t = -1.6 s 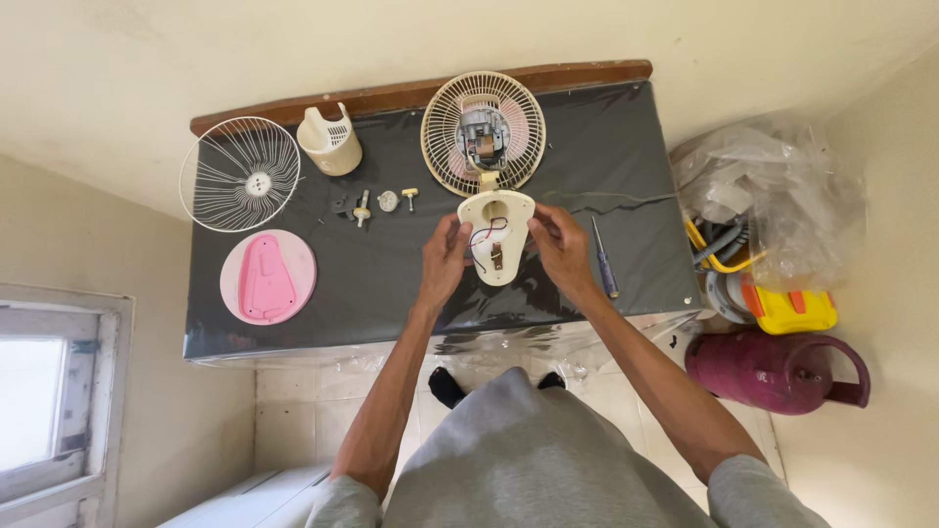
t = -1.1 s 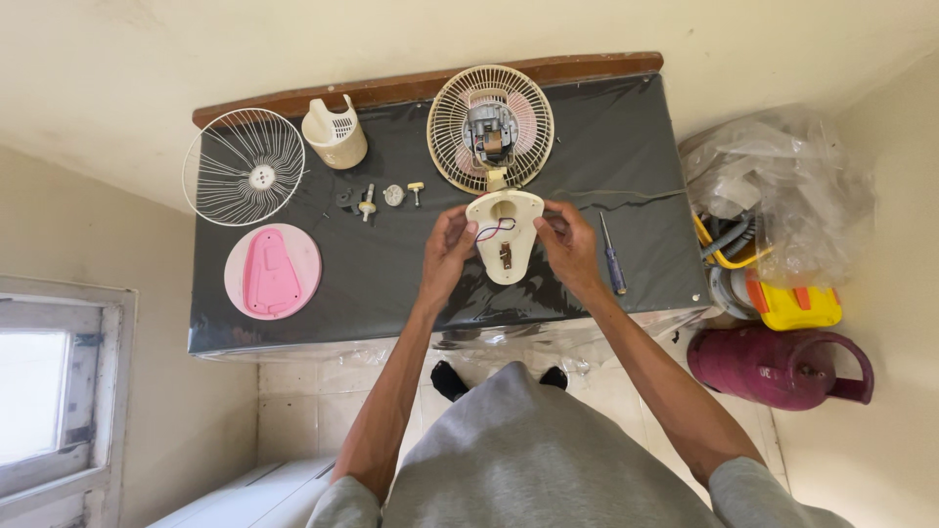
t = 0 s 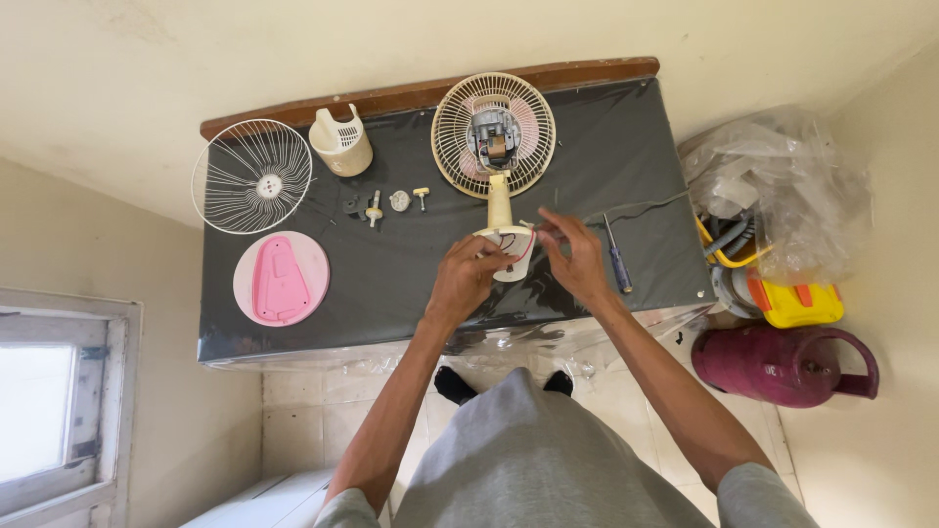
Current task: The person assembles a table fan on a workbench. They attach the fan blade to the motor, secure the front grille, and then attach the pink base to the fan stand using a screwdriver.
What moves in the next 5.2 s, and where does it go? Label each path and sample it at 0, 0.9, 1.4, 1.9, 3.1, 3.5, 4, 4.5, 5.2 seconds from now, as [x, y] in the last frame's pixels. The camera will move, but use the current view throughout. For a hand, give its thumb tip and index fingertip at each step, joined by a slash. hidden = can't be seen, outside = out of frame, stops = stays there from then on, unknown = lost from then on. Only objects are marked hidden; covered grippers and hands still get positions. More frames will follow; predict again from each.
fan head with cream rear grille, motor and pink blade: [493, 135] [493, 135] [493, 135] [493, 135] [493, 135] [509, 132] [506, 133] [504, 131] [490, 110]
cream fan stand with wires: [503, 239] [500, 233] [506, 233] [518, 218] [506, 239] [505, 237] [497, 249] [487, 252] [488, 262]
left hand: [495, 266]/[515, 258] [481, 232]/[484, 231] [473, 203]/[472, 200] [481, 184]/[490, 193] [513, 183]/[500, 184] [506, 185]/[508, 189] [495, 203]/[497, 202] [476, 200]/[482, 200] [505, 219]/[496, 207]
right hand: [541, 236]/[542, 211] [550, 241]/[548, 244] [516, 181]/[522, 181] [515, 182]/[511, 192] [527, 199]/[527, 195] [534, 159]/[548, 169] [532, 151]/[538, 151] [524, 155]/[542, 145] [494, 158]/[520, 144]

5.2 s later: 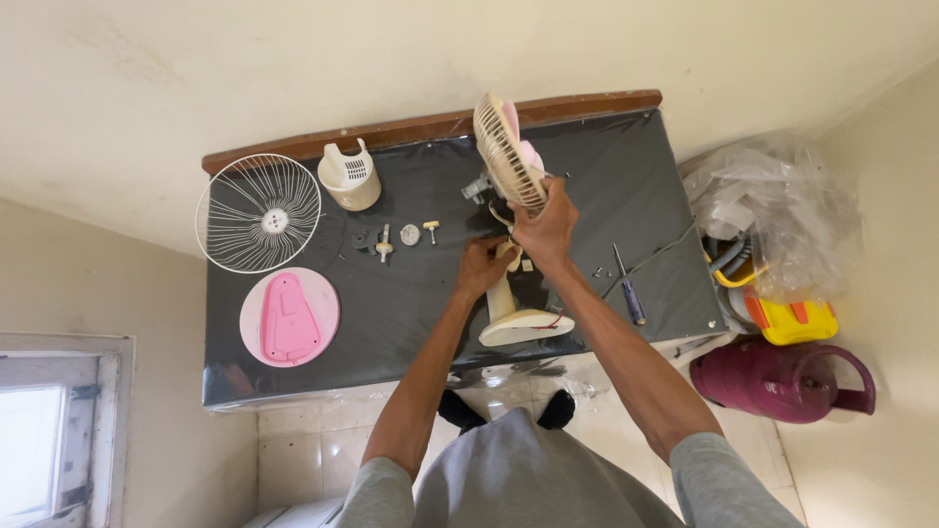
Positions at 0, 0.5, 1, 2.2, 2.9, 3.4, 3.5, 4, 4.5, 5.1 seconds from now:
fan head with cream rear grille, motor and pink blade: [509, 158] [513, 177] [521, 174] [510, 170] stops
cream fan stand with wires: [509, 312] [520, 310] [520, 310] [520, 310] [520, 310] [520, 310] [520, 310] [514, 301] [507, 292] [513, 291]
left hand: [516, 253]/[506, 240] [472, 232]/[477, 230] [500, 184]/[473, 164] [453, 194]/[460, 189] [468, 242]/[461, 238] [456, 286]/[461, 277] [458, 296]/[463, 286] [465, 297]/[478, 287] [455, 278]/[459, 270] [504, 268]/[487, 254]
right hand: [509, 200]/[536, 187] [504, 223]/[506, 211] [507, 242]/[513, 215] [546, 210]/[569, 192] [551, 217]/[584, 186] [588, 244]/[589, 222] [602, 252]/[599, 234] [548, 318]/[541, 295] [549, 248]/[545, 231] [531, 279]/[526, 267]

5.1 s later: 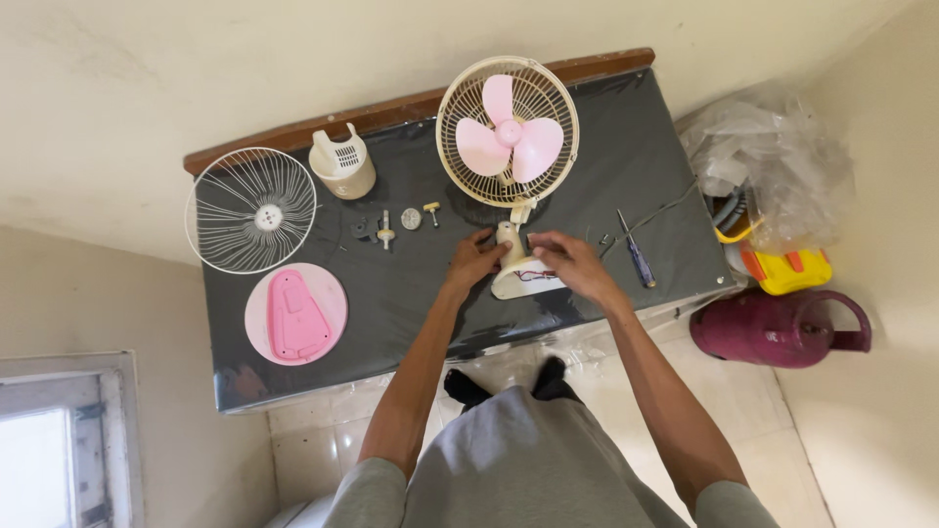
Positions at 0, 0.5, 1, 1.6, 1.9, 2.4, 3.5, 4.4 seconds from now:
left hand: [508, 244]/[489, 232] [511, 245]/[495, 241] [518, 239]/[511, 225] [511, 239]/[511, 228] [507, 237]/[500, 229] [467, 184]/[449, 166] [482, 184]/[453, 157] [449, 158]/[472, 149]
right hand: [538, 252]/[532, 241] [529, 276]/[524, 261] [557, 271]/[545, 263] [557, 271]/[545, 262] [569, 230]/[554, 226] [563, 182]/[581, 144] [510, 225]/[510, 161] [498, 204]/[492, 164]

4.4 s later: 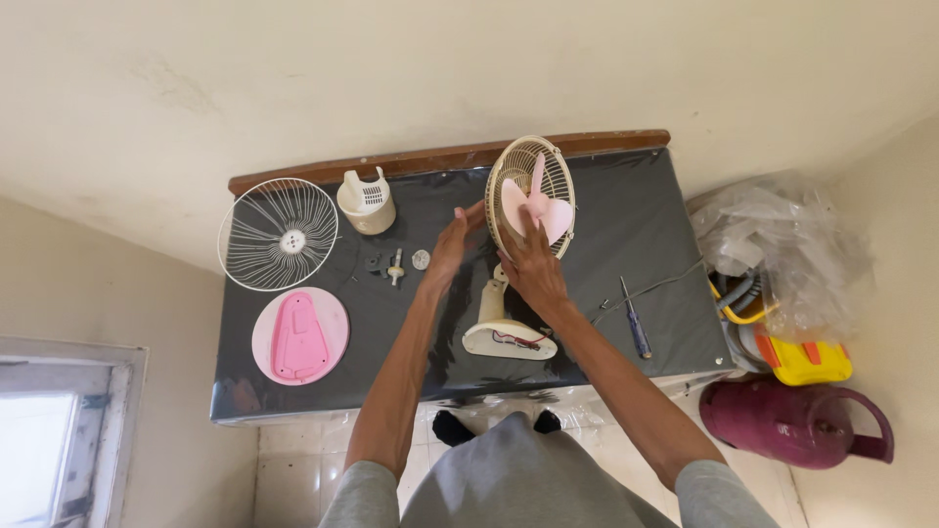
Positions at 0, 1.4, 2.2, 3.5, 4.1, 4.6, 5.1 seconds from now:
fan head with cream rear grille, motor and pink blade: [531, 201] [533, 199] [529, 199] [520, 193] [514, 186] [511, 191] [505, 215]
left hand: [459, 210]/[483, 203] [503, 204]/[490, 175] [498, 211]/[487, 182] [488, 213]/[483, 189] [457, 205]/[460, 193] [477, 207]/[447, 190] [481, 221]/[447, 209]
right hand: [502, 256]/[498, 219] [552, 238]/[541, 224] [524, 205]/[530, 198] [542, 213]/[536, 203] [567, 189]/[558, 182] [579, 186]/[576, 168] [537, 213]/[564, 190]

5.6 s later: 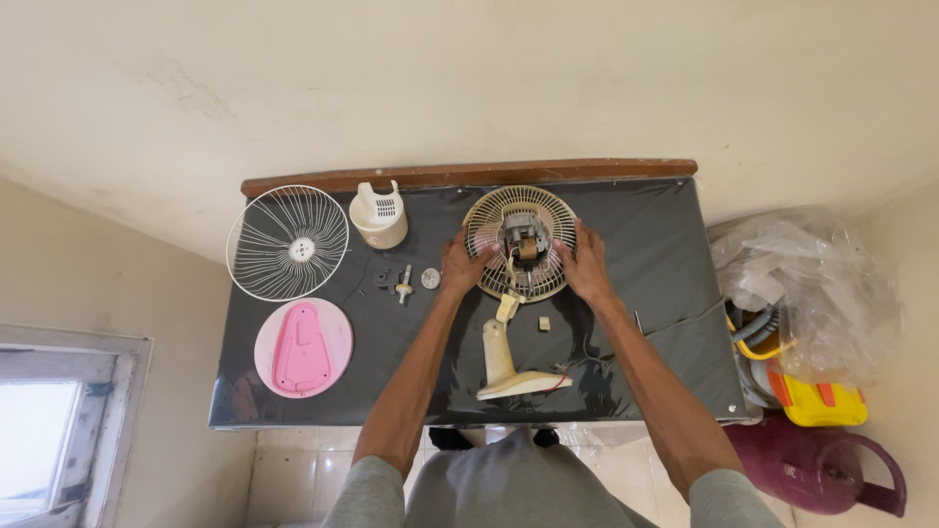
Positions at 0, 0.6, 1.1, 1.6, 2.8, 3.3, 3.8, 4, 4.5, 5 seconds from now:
cream fan stand with wires: [505, 371] [505, 371] [505, 371] [500, 385] [506, 389] [512, 393] [515, 393] [515, 391] [510, 362] [511, 366]
left hand: [498, 248]/[465, 226] [498, 250]/[463, 228] [477, 318]/[477, 311] [483, 338]/[489, 332] [501, 337]/[497, 330] [510, 339]/[509, 330] [515, 339]/[511, 335] [511, 335]/[505, 324] [507, 306]/[506, 318] [509, 307]/[506, 314]
right hand: [556, 240]/[579, 217] [562, 250]/[578, 222] [551, 301]/[548, 284] [520, 365]/[513, 345] [511, 313]/[520, 298] [509, 298]/[522, 284] [519, 295]/[523, 287] [533, 311]/[531, 302] [523, 401]/[545, 388] [511, 383]/[519, 378]

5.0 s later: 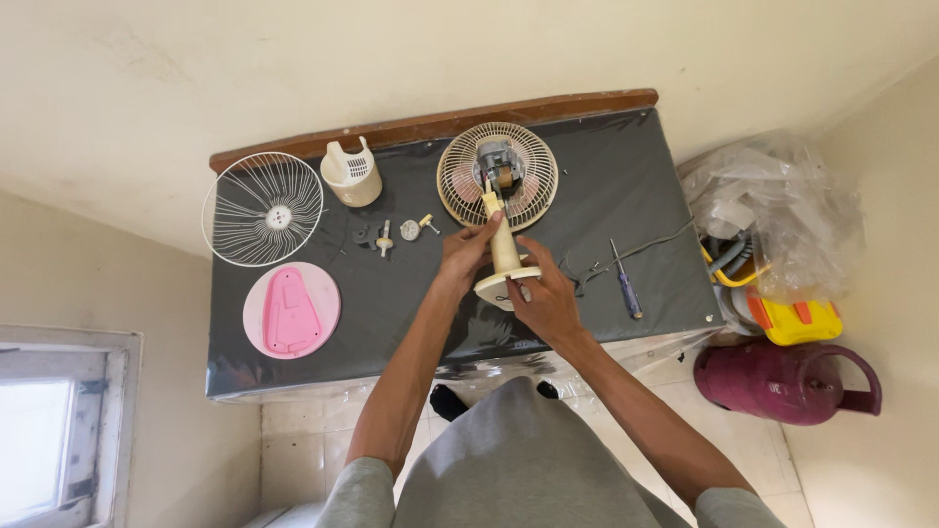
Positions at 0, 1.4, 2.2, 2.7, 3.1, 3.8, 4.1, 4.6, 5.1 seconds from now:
cream fan stand with wires: [506, 268] [509, 264] [515, 265] [535, 252] [545, 242] [534, 230] [528, 234] [513, 245] [516, 248]
left hand: [497, 217]/[495, 231] [499, 216]/[487, 220] [481, 199]/[490, 207] [496, 198]/[492, 207] [493, 202]/[491, 201] [489, 197]/[498, 199] [483, 193]/[501, 200] [501, 205]/[497, 200] [501, 206]/[496, 202]
right hand: [508, 281]/[515, 275] [509, 270]/[516, 262] [518, 272]/[523, 261] [541, 257]/[552, 246] [531, 250]/[565, 229] [511, 240]/[556, 214] [497, 249]/[543, 221] [504, 256]/[517, 257] [508, 270]/[521, 250]

